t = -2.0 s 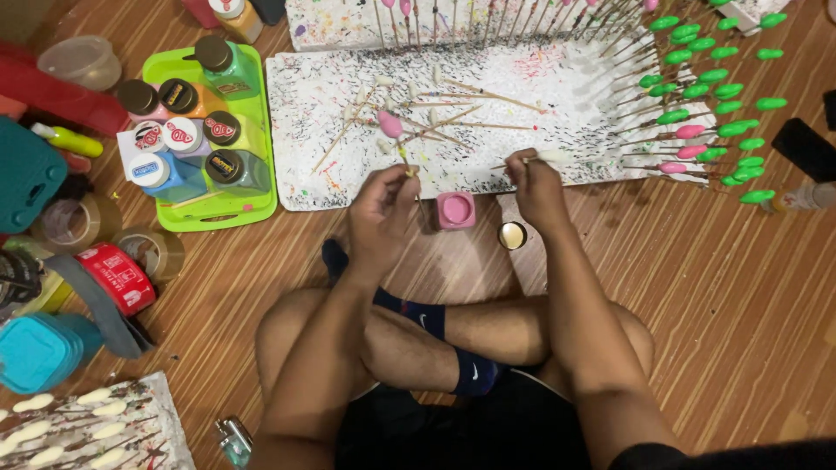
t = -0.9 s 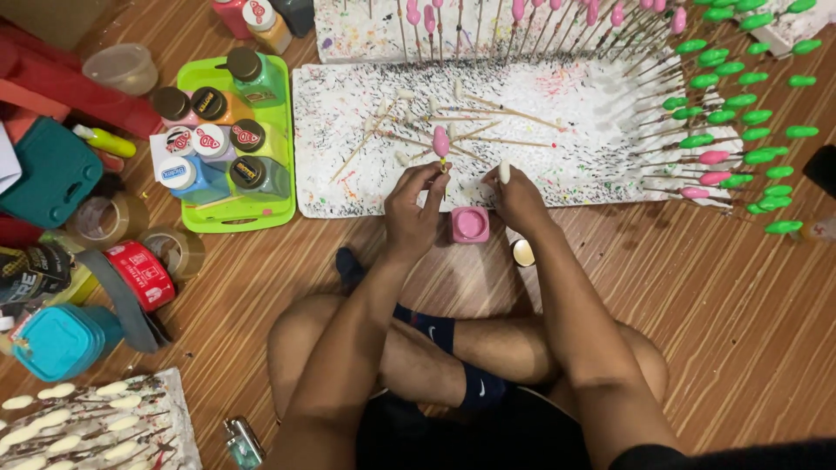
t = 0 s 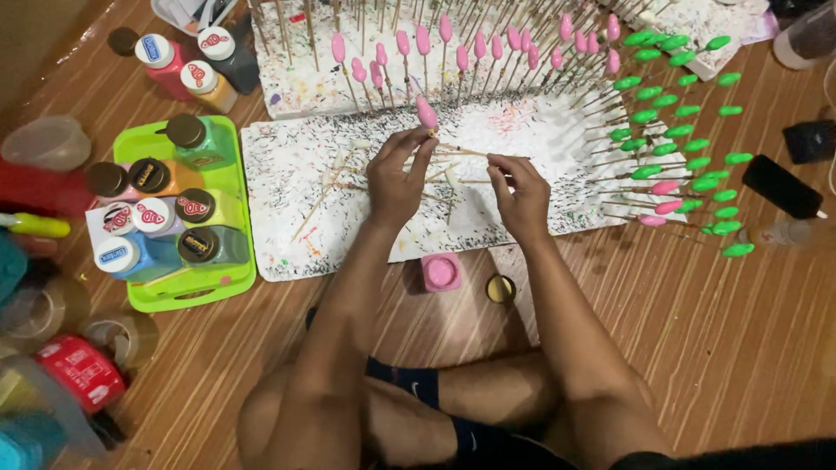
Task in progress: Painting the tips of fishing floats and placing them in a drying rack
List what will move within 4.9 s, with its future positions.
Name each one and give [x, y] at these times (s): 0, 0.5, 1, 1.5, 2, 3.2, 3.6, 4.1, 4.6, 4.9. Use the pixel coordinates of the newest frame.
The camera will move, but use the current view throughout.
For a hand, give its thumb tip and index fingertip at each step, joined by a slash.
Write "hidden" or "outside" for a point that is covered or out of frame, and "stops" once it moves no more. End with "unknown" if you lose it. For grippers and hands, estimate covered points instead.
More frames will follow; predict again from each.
pink-tipped fishing float: [431, 128] [462, 110] [592, 80] [592, 70] [591, 64] [585, 71] [586, 68] [594, 74] stops
white-tipped fishing float: [504, 185] [452, 177] [454, 193] stops
left hand: [432, 141]/[432, 135] [461, 135]/[461, 124] [416, 186]/[416, 173] [421, 192]/[419, 173] [420, 191]/[420, 173] [421, 186]/[423, 172] [422, 186]/[423, 171] [424, 186]/[425, 173] [402, 221]/[395, 197] [391, 253]/[384, 227]
right hand: [493, 168]/[490, 155] [461, 154]/[461, 143] [559, 114]/[564, 109] [571, 99]/[574, 92] [563, 94]/[567, 88] [556, 100]/[559, 96] [556, 100]/[560, 94] [546, 139]/[557, 124] [535, 222]/[541, 207] [523, 232]/[526, 218]

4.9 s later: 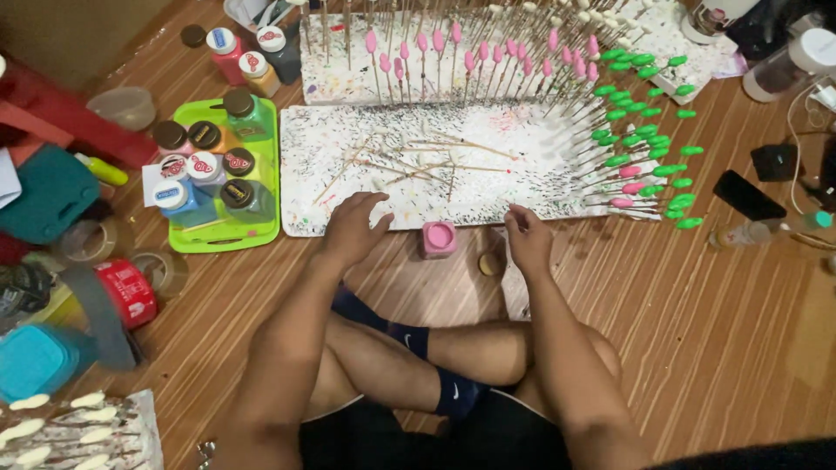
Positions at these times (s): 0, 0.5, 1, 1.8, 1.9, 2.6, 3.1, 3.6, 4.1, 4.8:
long-stemmed fishing float: [469, 144] [469, 144] [469, 144] [466, 143] [469, 150] [473, 202] [487, 197] [509, 209] [537, 206] [484, 222]
left hand: [390, 218]/[386, 198] [388, 210]/[384, 188] [389, 210]/[382, 187] [381, 214]/[372, 190] [382, 211]/[374, 185] [438, 186]/[434, 155] [430, 179]/[434, 168] [445, 195]/[436, 185] [432, 198]/[432, 194] [414, 195]/[409, 186]
right hand: [507, 219]/[511, 207] [491, 209]/[493, 198] [488, 179]/[489, 163] [497, 170]/[495, 167] [502, 174]/[500, 170] [505, 226]/[502, 221] [560, 214]/[557, 204] [500, 211]/[492, 201] [525, 201]/[516, 198] [467, 222]/[461, 228]

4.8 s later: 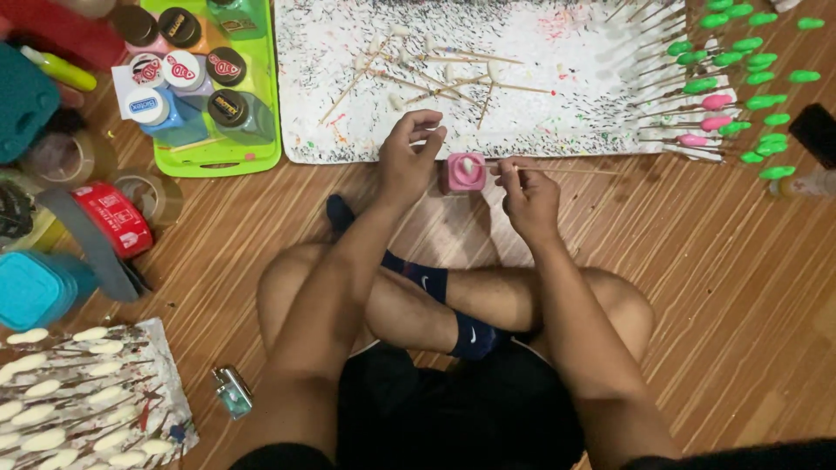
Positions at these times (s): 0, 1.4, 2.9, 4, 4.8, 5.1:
long-stemmed fishing float: [529, 168] [513, 171] [512, 202] [517, 206] stops
open jar of pink paint: [465, 172] [465, 172] [465, 172] [480, 186] stops
left hand: [444, 130]/[438, 116] [444, 138]/[443, 126] [499, 199]/[501, 196] [465, 207]/[464, 162] stops
right hand: [507, 165]/[498, 173] [491, 170]/[487, 168] [507, 204]/[501, 188] stops

